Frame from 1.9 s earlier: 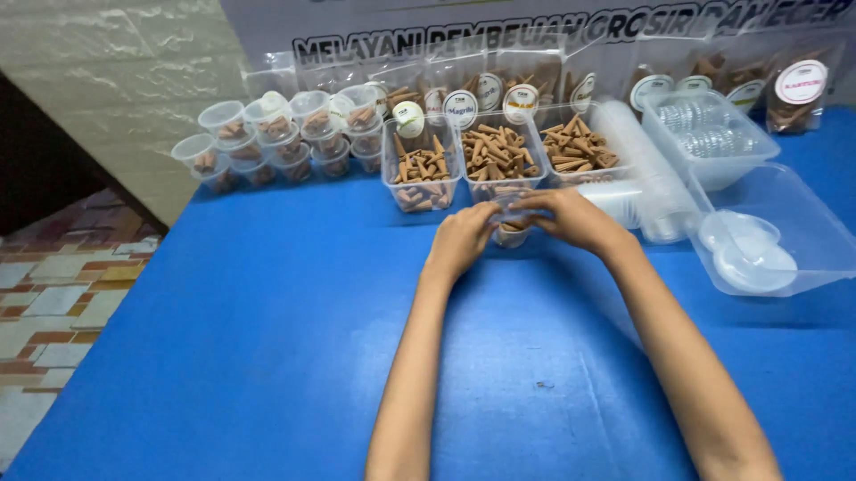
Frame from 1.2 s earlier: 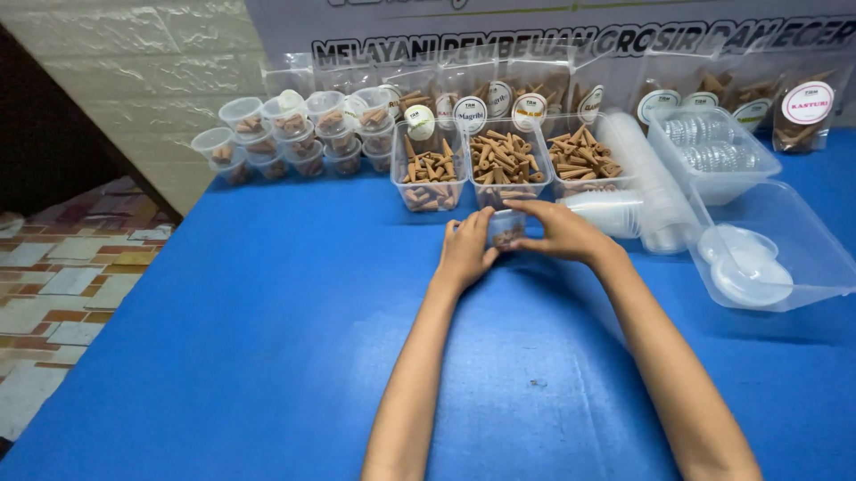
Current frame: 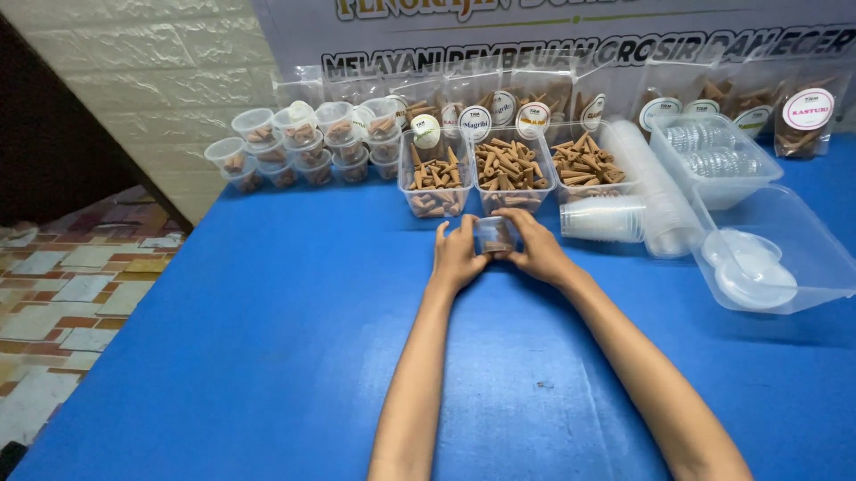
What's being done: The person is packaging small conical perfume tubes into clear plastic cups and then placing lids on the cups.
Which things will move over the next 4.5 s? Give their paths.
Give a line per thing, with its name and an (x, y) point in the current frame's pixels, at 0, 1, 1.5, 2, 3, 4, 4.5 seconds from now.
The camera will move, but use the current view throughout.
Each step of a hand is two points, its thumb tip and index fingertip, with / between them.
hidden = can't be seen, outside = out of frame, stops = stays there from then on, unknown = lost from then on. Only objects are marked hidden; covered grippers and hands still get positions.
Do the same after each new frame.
clear plastic cup: (495, 239) (497, 240) (498, 239) (350, 249) (205, 183) (215, 144) (212, 142)
clear round plastic lid: (494, 223) (496, 225) (495, 225) (343, 237) (197, 176) (208, 134) (206, 132)
left hand: (493, 256)/(477, 225) (489, 258)/(489, 213) (493, 255)/(495, 218) (350, 262)/(350, 227) (220, 216)/(196, 196) (229, 189)/(217, 155) (229, 189)/(212, 159)
right hand: (496, 257)/(493, 210) (513, 259)/(498, 220) (517, 252)/(498, 217) (375, 256)/(354, 230) (213, 206)/(237, 179) (238, 188)/(228, 147) (245, 192)/(224, 161)

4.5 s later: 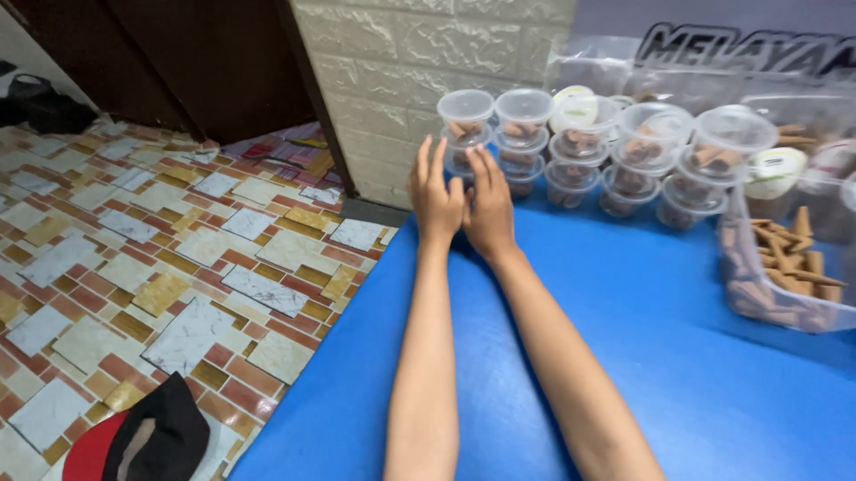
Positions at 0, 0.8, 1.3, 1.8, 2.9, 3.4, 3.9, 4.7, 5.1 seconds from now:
clear plastic cup: hidden hidden hidden hidden outside (806, 353) (774, 330) (767, 337) (773, 340)
left hand: (452, 181)/(447, 140) (669, 319)/(678, 312) (833, 383)/(833, 362) outside outside (780, 368)/(780, 319) (740, 354)/(726, 294) (798, 389)/(719, 289) (805, 392)/(725, 289)
right hand: (470, 190)/(469, 149) (722, 361)/(702, 334) outside outside outside (782, 369)/(831, 340) (752, 353)/(832, 306) (801, 266)/(785, 313) (777, 286)/(766, 309)

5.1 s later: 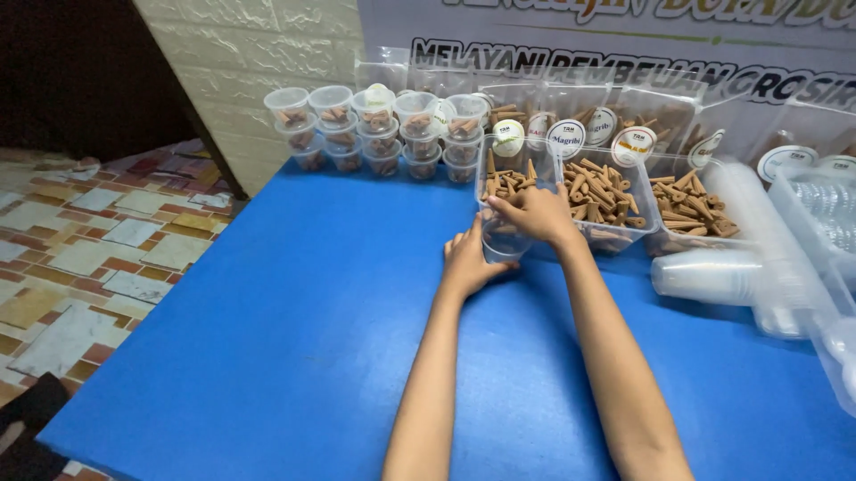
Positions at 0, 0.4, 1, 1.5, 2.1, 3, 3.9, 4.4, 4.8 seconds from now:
brown incense cone: hidden hidden (510, 237) (502, 244) (507, 245) (498, 250) (498, 250) (498, 250) hidden
right hand: (488, 199)/(499, 220) (503, 210)/(500, 200) (522, 236)/(516, 231) (500, 251)/(497, 245) (509, 252)/(506, 245) (485, 202)/(493, 193) (493, 198)/(505, 200) (517, 171)/(504, 172) (504, 221)/(494, 227)

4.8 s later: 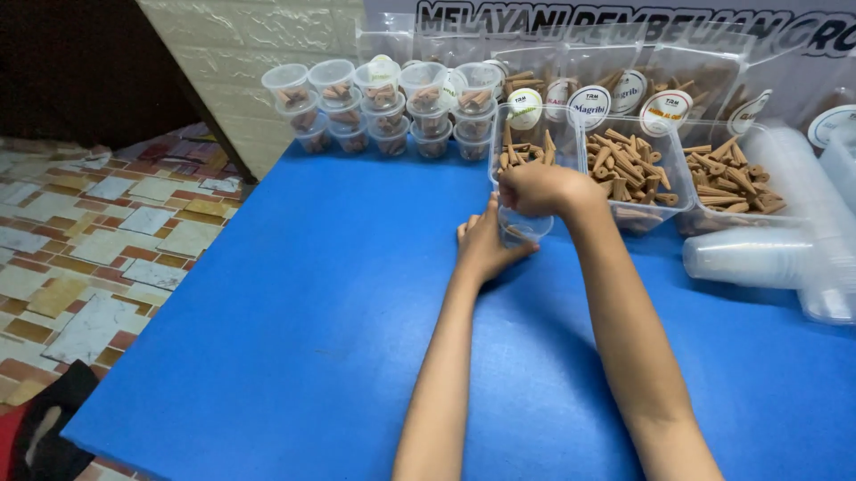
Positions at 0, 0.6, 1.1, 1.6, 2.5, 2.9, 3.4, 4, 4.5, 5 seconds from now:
clear plastic cup: (523, 224) (522, 225) (522, 224) (522, 224) (521, 229) (515, 232) (519, 228) (521, 227) (530, 228) (612, 269)
left hand: (539, 249)/(494, 192) (539, 250)/(495, 191) (543, 246)/(494, 193) (537, 247)/(492, 191) (532, 254)/(500, 198) (537, 252)/(506, 215) (537, 252)/(492, 193) (539, 253)/(494, 194) (543, 256)/(497, 193) (610, 288)/(590, 207)
right hand: (522, 202)/(512, 209) (513, 218)/(504, 213) (484, 160)/(501, 184) (487, 156)/(515, 198) (477, 180)/(504, 196) (475, 184)/(501, 199) (495, 158)/(501, 178) (487, 149)/(501, 186) (524, 168)/(529, 172) (607, 231)/(609, 234)

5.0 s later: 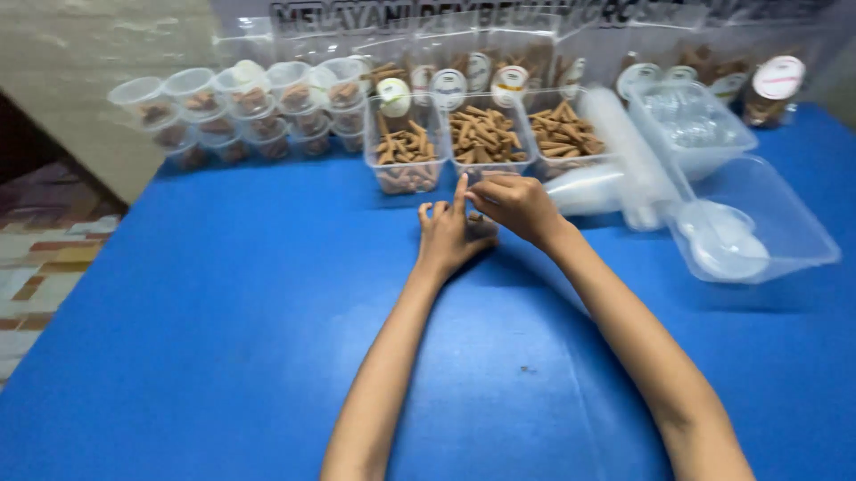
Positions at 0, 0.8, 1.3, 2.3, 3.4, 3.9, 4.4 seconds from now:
clear plastic cup: (480, 223) (547, 226) (537, 221) (468, 207) stops
clear round plastic lid: hidden hidden hidden (504, 184) (476, 195) (470, 187) (472, 187)
left hand: (491, 243)/(460, 176) (535, 253)/(533, 224) (521, 249)/(514, 215) (434, 215)/(440, 182) (467, 171)/(468, 165) (455, 170)/(461, 164) (452, 171)/(457, 166)
right hand: (473, 192)/(474, 194) (677, 215)/(692, 205) (673, 218)/(695, 207) (500, 162)/(507, 151) (470, 167)/(465, 166) stops

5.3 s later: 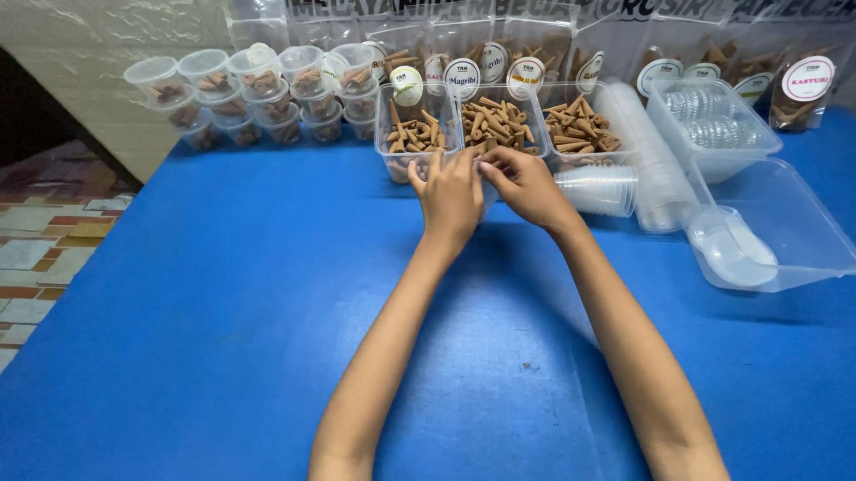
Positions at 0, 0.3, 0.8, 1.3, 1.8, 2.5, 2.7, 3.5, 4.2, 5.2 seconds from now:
clear plastic cup: (483, 200) (483, 200) (483, 200) (483, 200) (483, 200) (471, 202) (466, 201) (473, 207) (464, 210) (460, 205)
clear round plastic lid: (486, 179) (479, 171) (481, 171) (471, 160) (471, 175) (471, 184) (467, 186) (473, 192) (464, 195) (460, 186)
left hand: (473, 169)/(477, 154) (461, 165)/(468, 149) (470, 164)/(478, 154) (456, 151)/(466, 143) (455, 152)/(462, 152) (458, 214)/(462, 194) (453, 214)/(457, 193) (462, 225)/(456, 181) (456, 225)/(450, 177) (452, 220)/(441, 178)
right hand: (479, 165)/(474, 165) (485, 161)/(483, 164) (481, 161)/(477, 169) (486, 162)/(482, 167) (478, 179)/(477, 174) (478, 221)/(468, 196) (473, 211)/(463, 197) (478, 223)/(470, 173) (477, 229)/(473, 156) (473, 221)/(470, 184)

